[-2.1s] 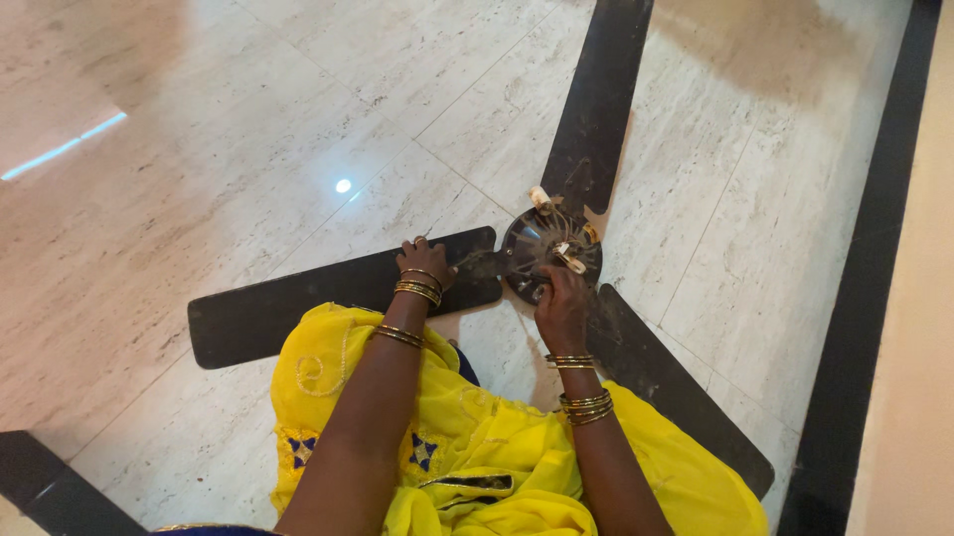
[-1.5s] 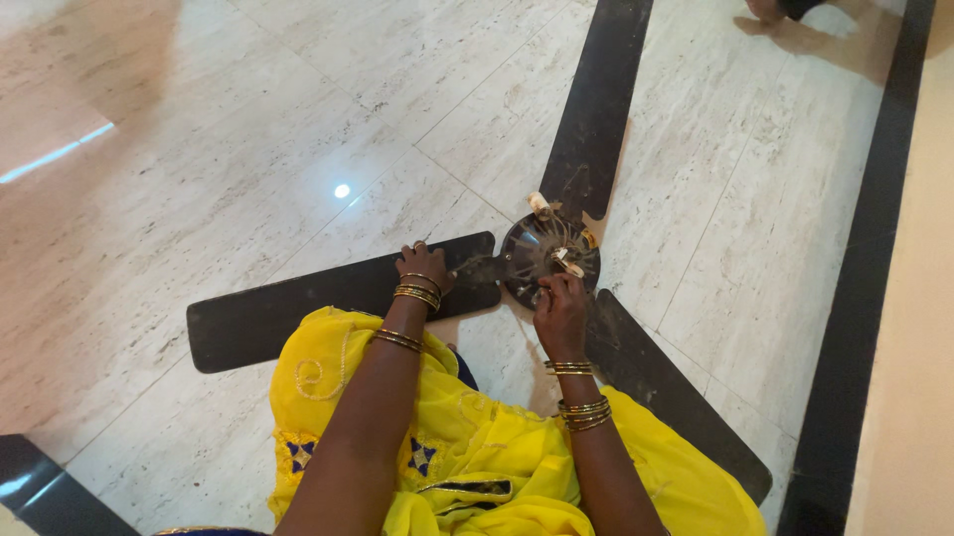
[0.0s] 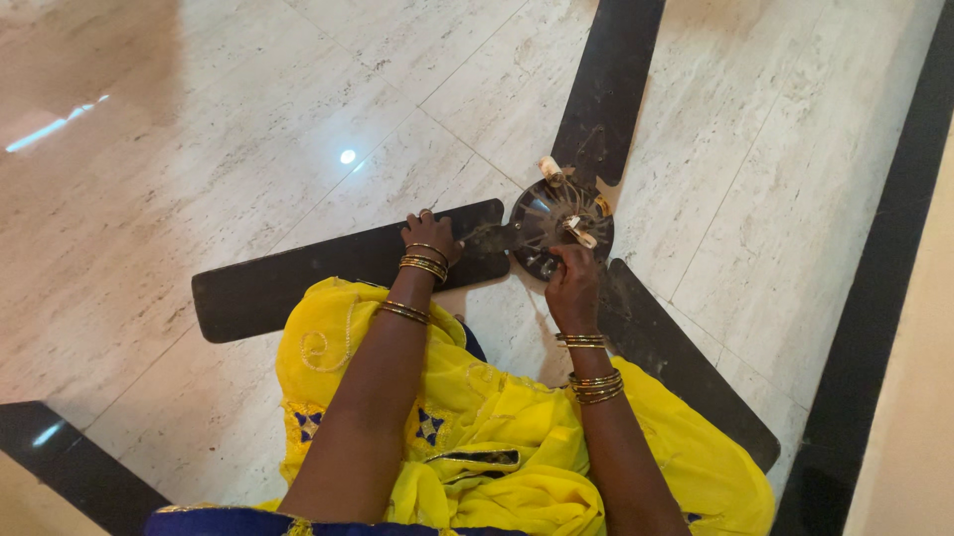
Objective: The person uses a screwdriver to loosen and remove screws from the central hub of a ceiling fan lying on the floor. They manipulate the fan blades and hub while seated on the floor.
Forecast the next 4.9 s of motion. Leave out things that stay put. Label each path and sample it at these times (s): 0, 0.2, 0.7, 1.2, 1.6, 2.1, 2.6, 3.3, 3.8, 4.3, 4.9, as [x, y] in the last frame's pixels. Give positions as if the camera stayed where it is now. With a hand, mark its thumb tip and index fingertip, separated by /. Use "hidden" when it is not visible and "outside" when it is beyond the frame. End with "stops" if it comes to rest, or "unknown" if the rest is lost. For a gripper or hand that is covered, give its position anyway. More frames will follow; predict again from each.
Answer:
black-handled screwdriver: [556, 255] [555, 257] [555, 251] [555, 253] [555, 246] [554, 247] [553, 248] [553, 250] [566, 291] hidden hidden
right hand: [561, 266]/[555, 250] [556, 264]/[554, 257] [560, 265]/[554, 245] [556, 261]/[553, 253] [557, 260]/[557, 244] [558, 261]/[556, 245] [560, 262]/[554, 246] [562, 264]/[551, 247] [582, 251]/[582, 241] [523, 247]/[535, 236] [513, 243]/[521, 235]

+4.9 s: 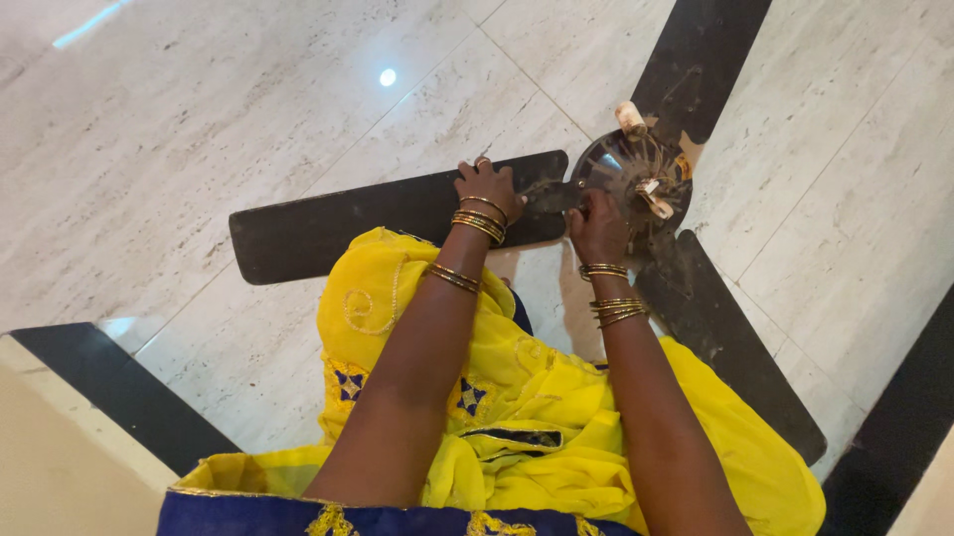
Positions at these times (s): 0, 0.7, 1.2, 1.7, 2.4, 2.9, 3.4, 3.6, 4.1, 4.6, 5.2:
black-handled screwdriver: hidden hidden hidden hidden [712, 335] [672, 329] [659, 325] [681, 273] [649, 204] [627, 186] [622, 182]
small metal screw: [575, 210] [576, 212] [629, 262] [634, 294] [621, 296] stops
right hand: [575, 210]/[585, 203] [580, 209]/[586, 205] [626, 265]/[630, 260] [625, 293]/[631, 291] [733, 312]/[758, 302] [702, 301]/[706, 301] [663, 280]/[667, 287] [670, 260]/[670, 257] [652, 199]/[659, 196] [639, 178]/[647, 177] [629, 180]/[635, 172]

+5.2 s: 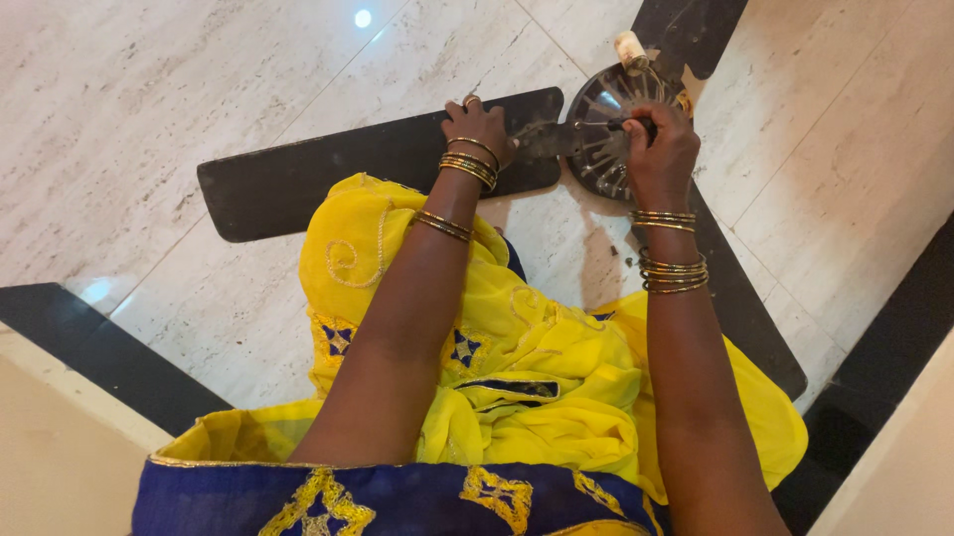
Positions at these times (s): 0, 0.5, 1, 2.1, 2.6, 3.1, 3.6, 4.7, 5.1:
black-handled screwdriver: [622, 125] [620, 124] [614, 128] [607, 121] [604, 108] [602, 107] stops
left hand: [515, 144]/[496, 111] [513, 145]/[495, 114] [514, 145]/[495, 113] [520, 168]/[503, 139] [523, 170]/[505, 142] stops
right hand: [629, 122]/[636, 113] [626, 120]/[636, 111] [615, 120]/[624, 121] [616, 131]/[618, 116] [612, 106]/[618, 97] [608, 99]/[617, 99] [616, 109]/[601, 97] [604, 104]/[602, 97] [607, 107]/[599, 93]

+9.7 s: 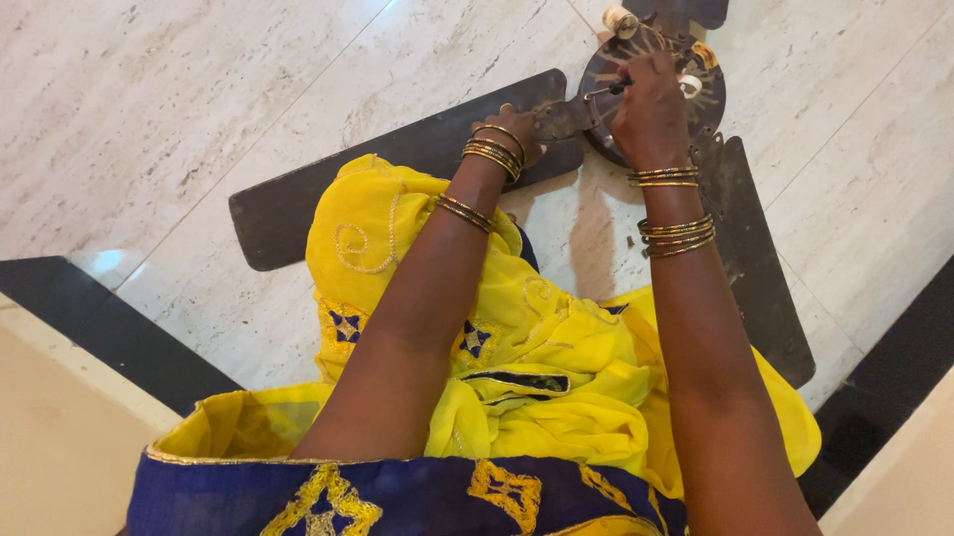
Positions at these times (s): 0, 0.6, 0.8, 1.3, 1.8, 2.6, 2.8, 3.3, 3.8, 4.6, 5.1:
right hand: [630, 91]/[625, 72] [629, 89]/[632, 80] [632, 84]/[631, 71] [634, 96]/[616, 67] [631, 93]/[625, 81] [629, 93]/[627, 79] [629, 91]/[627, 77] [636, 95]/[621, 86] [631, 99]/[623, 92] [628, 91]/[633, 67] [643, 93]/[630, 65]

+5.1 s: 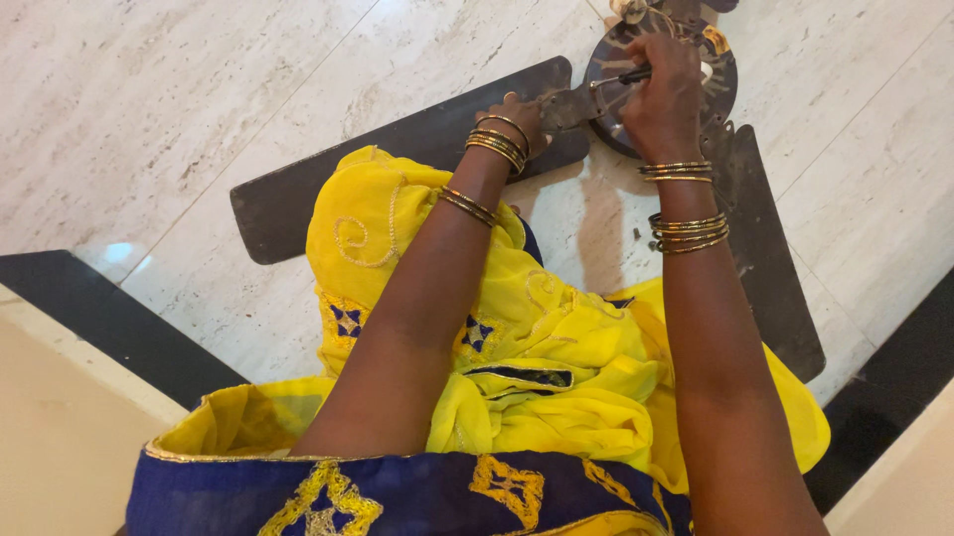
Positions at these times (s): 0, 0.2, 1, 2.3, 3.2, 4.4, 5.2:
black-handled screwdriver: [632, 76] [629, 74] [627, 80] [625, 85] [632, 84] [625, 120] [572, 95]
left hand: [549, 143]/[537, 111] [549, 143]/[535, 114] [547, 144]/[534, 117] [548, 147]/[535, 119] [549, 148]/[537, 120] [609, 144]/[619, 118] [556, 120]/[550, 114]
right hand: [649, 82]/[635, 53] [644, 81]/[631, 60] [642, 86]/[634, 66] [632, 89]/[629, 84] [642, 94]/[638, 72] [613, 120]/[629, 100] [595, 89]/[597, 86]

